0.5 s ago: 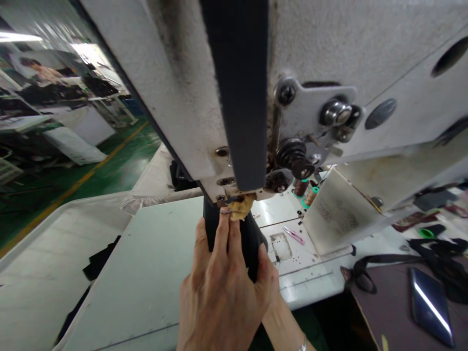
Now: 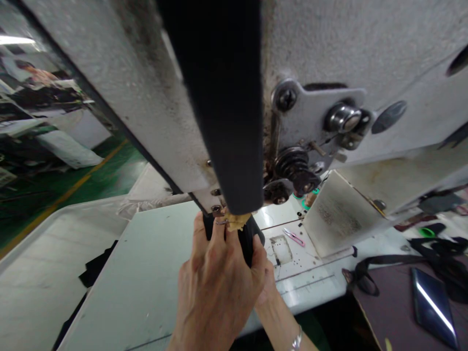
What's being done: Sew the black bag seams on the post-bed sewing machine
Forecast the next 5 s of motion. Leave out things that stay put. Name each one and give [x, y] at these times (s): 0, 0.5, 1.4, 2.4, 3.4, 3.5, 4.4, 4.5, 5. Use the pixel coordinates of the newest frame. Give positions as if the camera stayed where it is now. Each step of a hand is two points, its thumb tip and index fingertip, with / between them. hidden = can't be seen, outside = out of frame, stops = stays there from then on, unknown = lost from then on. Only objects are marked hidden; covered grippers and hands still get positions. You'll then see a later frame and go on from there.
black bag: [245, 235] [245, 231] [235, 258] [235, 259] [227, 272] [226, 270] [229, 265] [228, 266] [228, 269]
left hand: [252, 235]/[237, 220] [248, 222]/[234, 225] [220, 255]/[235, 239] [216, 251]/[237, 239] [231, 249]/[239, 229] [227, 246]/[236, 227] [211, 256]/[239, 240] [211, 256]/[239, 240] [213, 247]/[240, 234]
right hand: [256, 245]/[235, 236] [246, 246]/[238, 240] [249, 237]/[250, 225] [245, 248]/[248, 235] [241, 239]/[254, 231] [239, 241]/[254, 232] [243, 248]/[251, 227] [243, 247]/[251, 227] [240, 240]/[247, 221]

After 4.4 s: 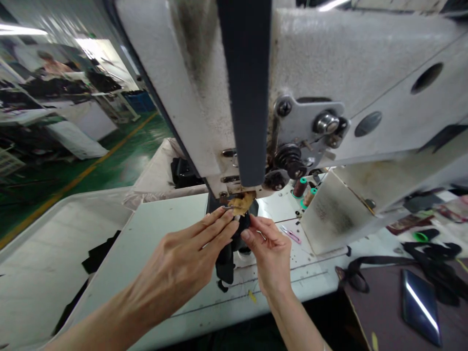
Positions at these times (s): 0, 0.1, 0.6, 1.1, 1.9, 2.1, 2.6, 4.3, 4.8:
black bag: [230, 248] [229, 248] [229, 251] [229, 248] [223, 239] [222, 234] [216, 228] [193, 248] [195, 243]
left hand: [214, 239]/[240, 227] [214, 239]/[239, 227] [216, 232]/[241, 222] [215, 234]/[238, 226] [220, 209]/[229, 206] [214, 207]/[227, 208] [215, 216]/[224, 207] [229, 223]/[244, 201] [231, 220]/[254, 206]
right hand: [242, 235]/[251, 217] [243, 234]/[251, 217] [241, 227]/[248, 211] [242, 228]/[248, 209] [226, 220]/[245, 206] [226, 222]/[243, 207] [229, 223]/[241, 207] [233, 240]/[248, 202] [234, 241]/[248, 201]

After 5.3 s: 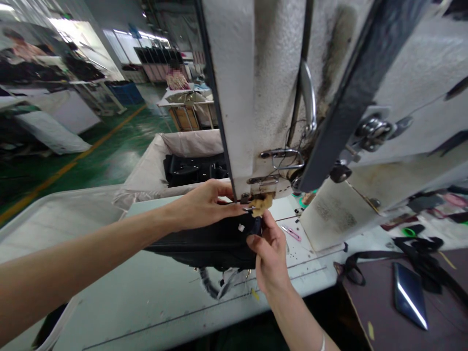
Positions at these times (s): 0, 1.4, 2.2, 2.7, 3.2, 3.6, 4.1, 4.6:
black bag: [206, 243] [194, 229] [191, 230] [188, 227] [188, 227] [186, 229] [181, 237] [181, 234]
right hand: [248, 238]/[258, 201] [252, 237]/[259, 203] [254, 240]/[263, 222] [255, 239]/[259, 220] [255, 230]/[256, 214] [253, 225]/[258, 208] [249, 227]/[261, 204] [249, 229]/[261, 213]

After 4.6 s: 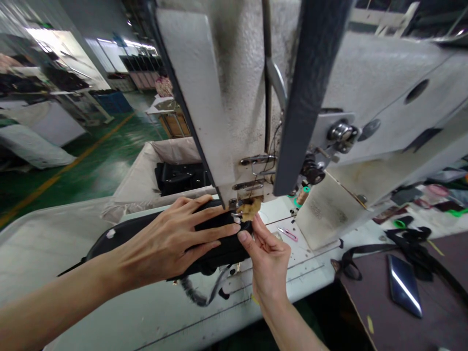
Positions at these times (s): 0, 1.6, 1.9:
black bag: [172, 244] [213, 276] [226, 275]
left hand: [212, 236]/[237, 228] [227, 252]/[242, 221] [239, 261]/[241, 223]
right hand: [242, 234]/[254, 216] [253, 225]/[252, 213] [260, 231]/[256, 222]

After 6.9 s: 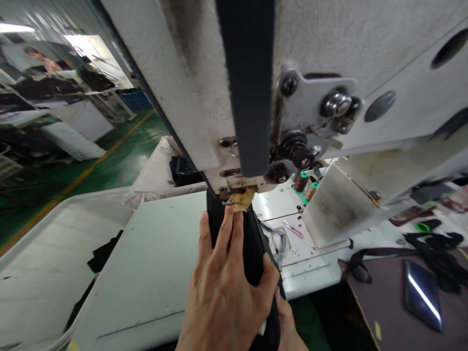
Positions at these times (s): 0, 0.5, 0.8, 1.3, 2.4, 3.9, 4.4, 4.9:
black bag: [250, 259] [249, 252] [248, 250] [247, 274] [246, 254] hidden [217, 275] [220, 273]
pink thread snips: [292, 229] [292, 229] [292, 229] [292, 229] [292, 229] [292, 229] [291, 231] [297, 207]
left hand: [258, 255]/[241, 212] [256, 238]/[241, 207] [255, 232]/[244, 208] [250, 215]/[245, 201] [255, 213]/[249, 193] unknown
right hand: [274, 285]/[249, 279] [268, 272]/[249, 273] [267, 269]/[249, 265] [262, 255]/[251, 246] unknown

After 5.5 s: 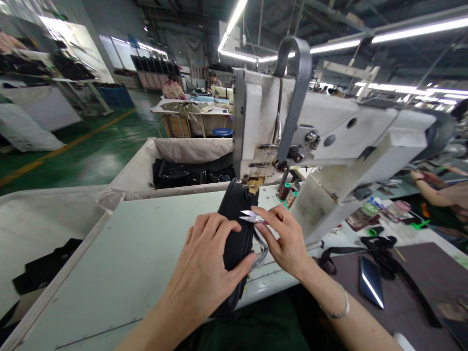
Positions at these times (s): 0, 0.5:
black bag: [234, 239] [230, 225]
pink thread snips: [254, 217] [274, 229]
left hand: [248, 248]/[241, 232] [244, 262]/[250, 276]
right hand: [261, 226]/[254, 209] [270, 233]/[268, 224]

